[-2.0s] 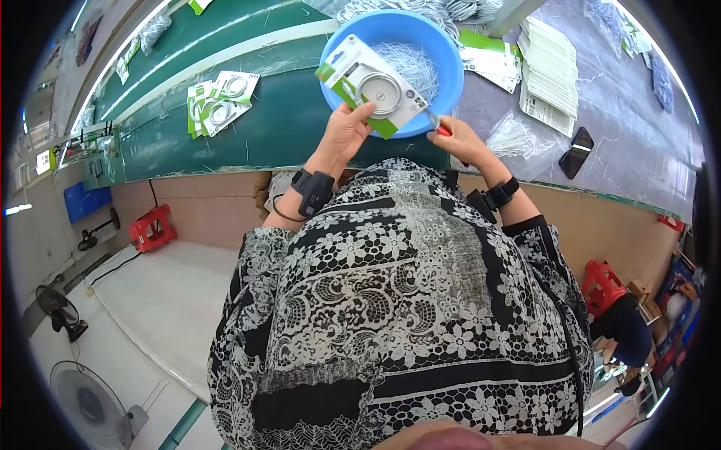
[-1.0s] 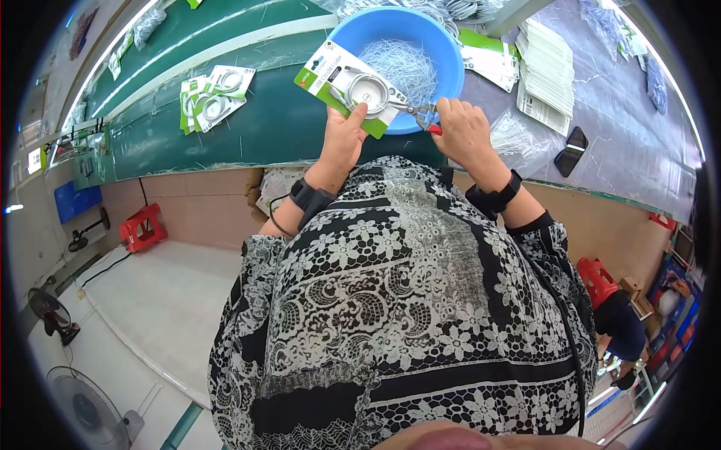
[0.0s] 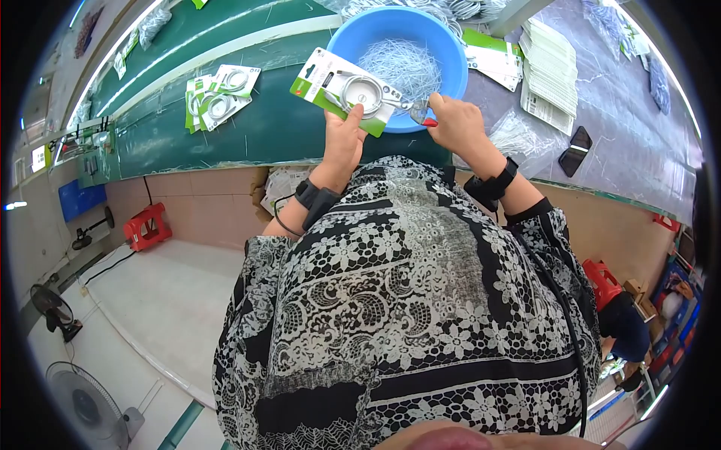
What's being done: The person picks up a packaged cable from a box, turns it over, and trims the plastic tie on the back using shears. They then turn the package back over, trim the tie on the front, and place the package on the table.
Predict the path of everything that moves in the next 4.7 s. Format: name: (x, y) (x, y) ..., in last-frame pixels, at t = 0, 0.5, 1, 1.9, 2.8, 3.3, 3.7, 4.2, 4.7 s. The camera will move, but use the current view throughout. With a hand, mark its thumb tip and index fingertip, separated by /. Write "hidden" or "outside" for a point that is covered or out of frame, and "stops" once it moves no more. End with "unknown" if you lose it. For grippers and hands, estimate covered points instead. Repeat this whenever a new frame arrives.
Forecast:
red-handled metal shears: (419, 110) (386, 98) (428, 75) (443, 90) (419, 103) (424, 116) (417, 127) (414, 112) (410, 113)
white cable on green-white card: (347, 92) (346, 101) (248, 196) hidden hidden hidden hidden hidden hidden
white cable on green-white card: (237, 80) (237, 80) (237, 80) (235, 77) (340, 76) (354, 85) (356, 91) (358, 93) (365, 95)
left hand: (362, 105)/(345, 87) (360, 108)/(351, 92) (258, 203)/(249, 195) (240, 80)/(235, 87) (338, 64)/(351, 46) (352, 74)/(363, 55) (354, 81)/(359, 65) (355, 83)/(361, 65) (368, 89)/(367, 69)
right hand: (434, 122)/(438, 108) (390, 106)/(394, 91) (408, 73)/(418, 67) (443, 80)/(435, 85) (430, 121)/(431, 92) (429, 131)/(433, 107) (422, 139)/(433, 129) (415, 123)/(427, 112) (414, 125)/(424, 116)

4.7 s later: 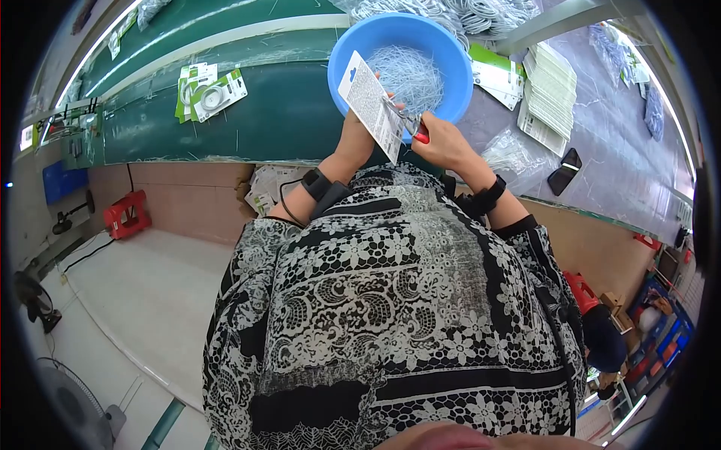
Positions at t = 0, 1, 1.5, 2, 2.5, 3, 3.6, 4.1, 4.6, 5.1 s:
red-handled metal shears: (415, 126) (414, 137) (366, 125) (308, 120) (327, 112) (304, 112) (425, 68) (431, 81) (364, 90) (409, 108)
white cable on green-white card: (373, 105) (357, 101) (214, 169) (203, 131) (214, 112) (241, 113) (236, 211) hidden hidden hidden
white cable on green-white card: (219, 96) (219, 96) (219, 96) (219, 96) (219, 96) (219, 96) (219, 96) (227, 97) (284, 91) (355, 102)
left hand: (377, 99)/(376, 77) (356, 110)/(342, 80) (243, 173)/(229, 169) (249, 139)/(232, 132) (261, 128)/(242, 118) (278, 122)/(264, 112) (235, 198)/(225, 196) (224, 101)/(233, 106) (271, 74)/(293, 57) (357, 81)/(374, 65)
right hand: (417, 138)/(428, 130) (406, 147)/(420, 139) (357, 134)/(370, 120) (327, 124)/(321, 106) (341, 117)/(339, 100) (311, 115)/(304, 97) (414, 79)/(425, 70) (415, 91)/(427, 85) (372, 99)/(380, 81) (418, 121)/(425, 103)

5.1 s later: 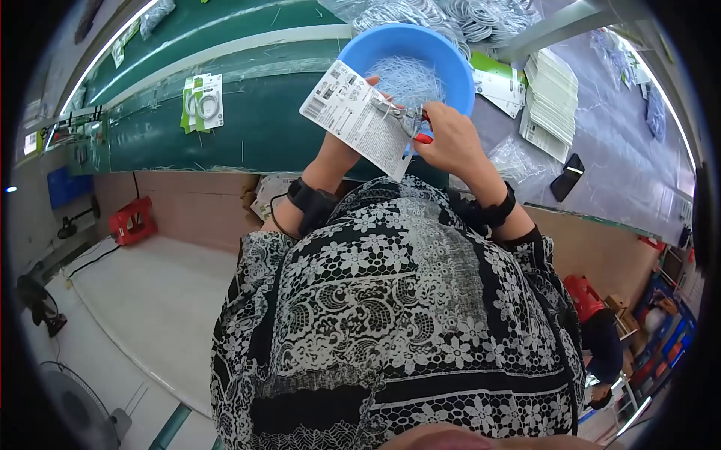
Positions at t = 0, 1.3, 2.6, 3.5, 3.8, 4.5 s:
red-handled metal shears: (411, 123) (424, 154) (414, 122) (396, 94) (374, 97) (425, 72)
white cable on green-white card: (357, 118) (385, 128) (376, 118) (367, 119) (346, 142) (256, 198)
left hand: (358, 99)/(376, 81) (384, 109)/(393, 101) (374, 127)/(363, 102) (366, 134)/(359, 103) (349, 142)/(341, 111) (255, 198)/(248, 185)
right hand: (419, 136)/(426, 117) (429, 166)/(434, 153) (422, 133)/(433, 120) (385, 104)/(394, 94) (363, 109)/(368, 97) (422, 86)/(431, 80)

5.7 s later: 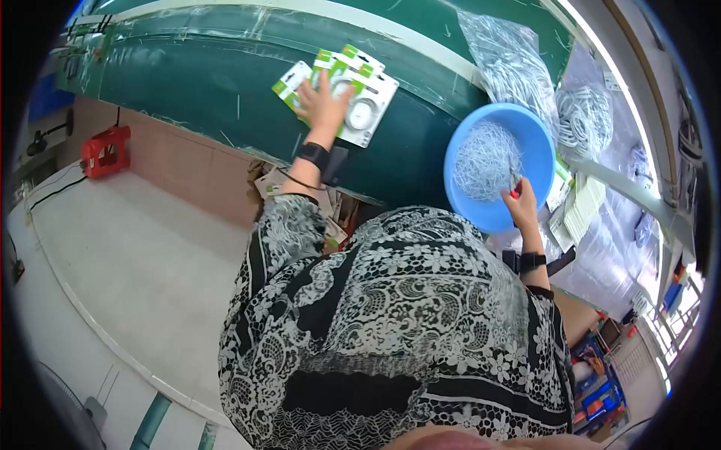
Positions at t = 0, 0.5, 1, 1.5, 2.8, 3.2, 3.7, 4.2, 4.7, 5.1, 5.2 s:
red-handled metal shears: (515, 183) (514, 215) (523, 249) (536, 236) (514, 234) (513, 242) (520, 230) (527, 231) (516, 236) stops
white cable on green-white card: (367, 109) (405, 137) (453, 179) (509, 214) (503, 195) (497, 192) (497, 195) (505, 200) stops
white cable on green-white card: (347, 85) (394, 118) stops
white cable on green-white card: (324, 74) (354, 108) stops
white cable on green-white card: (297, 90) (333, 107) stops
left hand: (351, 89)/(319, 70) (387, 138)/(375, 130) (462, 189)/(460, 163) (516, 234)/(527, 215) (509, 209)/(514, 197) (500, 205)/(506, 195) (492, 205)/(491, 192) (499, 215)/(498, 197) (505, 221)/(503, 197) (503, 226)/(500, 198) (501, 228)/(499, 199)
right hand: (504, 190)/(516, 189) (504, 221)/(515, 212) (519, 259)/(533, 243) (534, 247)/(546, 235) (513, 246)/(518, 238) (512, 252)/(516, 243) (513, 239)/(518, 233) (525, 242)/(535, 237) (518, 247)/(528, 240) stops

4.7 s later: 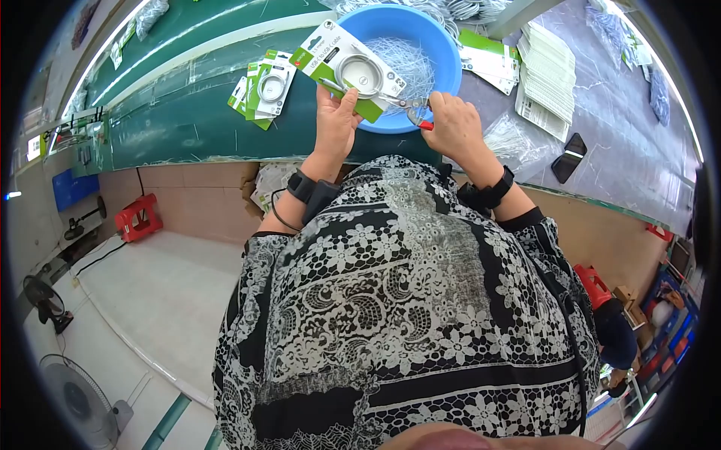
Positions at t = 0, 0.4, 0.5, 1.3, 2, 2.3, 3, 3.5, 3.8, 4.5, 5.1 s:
red-handled metal shears: (416, 109) (413, 110) (412, 112) (389, 82) (345, 100) (343, 93) (353, 103) (361, 102) (337, 100) (400, 91) (371, 108)
white cable on green-white card: (349, 71) (347, 74) (344, 75) (327, 87) (307, 109) (285, 101) (263, 107) (269, 110) (281, 109) (266, 220) hidden
left hand: (356, 90)/(342, 72) (357, 95)/(338, 74) (357, 99)/(336, 75) (342, 102)/(324, 84) (321, 115)/(312, 95) (299, 114)/(281, 98) (284, 118)/(261, 106) (291, 120)/(267, 108) (298, 123)/(284, 112) (266, 222)/(255, 224) (229, 131)/(213, 124)
right hand: (431, 122)/(436, 107) (429, 123)/(434, 109) (427, 124)/(433, 112) (379, 95)/(390, 84) (343, 110)/(347, 97) (340, 108)/(341, 88) (370, 110)/(364, 87) (368, 121)/(372, 105) (328, 111)/(329, 95) (378, 78)/(383, 77) (369, 99)/(353, 111)

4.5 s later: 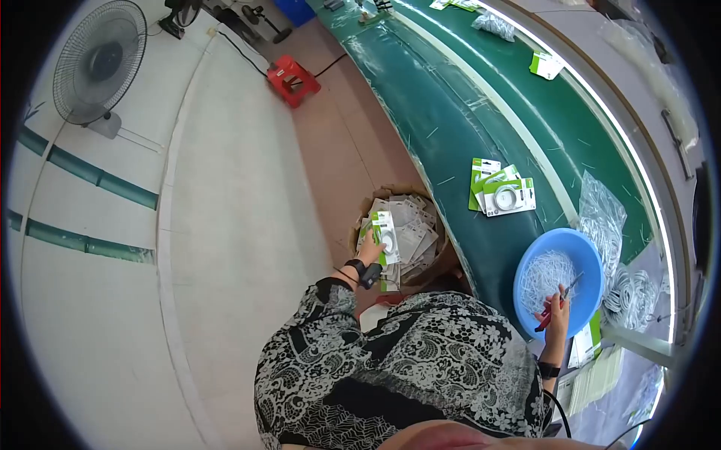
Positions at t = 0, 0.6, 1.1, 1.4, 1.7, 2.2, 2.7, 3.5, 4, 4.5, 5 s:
red-handled metal shears: (552, 309) (539, 301) (547, 295) (543, 299) (557, 299) (546, 300) (538, 316) (539, 316) (536, 318) (531, 322) (529, 321)
white cable on green-white card: (509, 197) (509, 197) (509, 197) (514, 195) (526, 190) (543, 227) (552, 261) (544, 276) (540, 281) (541, 273) (538, 278)
left hand: (384, 239)/(375, 227) (465, 182)/(467, 165) (495, 196)/(498, 175) (505, 186)/(506, 176) (530, 190)/(535, 192) (551, 227)/(565, 231) (558, 262)/(567, 258) (549, 285)/(557, 279) (544, 291)/(552, 281) (545, 280)/(554, 280) (539, 282)/(544, 275)
right hand: (556, 292)/(554, 291) (545, 299)/(528, 288) (559, 297)/(536, 288) (556, 300)/(534, 288) (558, 302)/(544, 288) (531, 315)/(554, 303) (525, 327)/(545, 314) (529, 327)/(544, 321) (524, 329)/(537, 324) stops

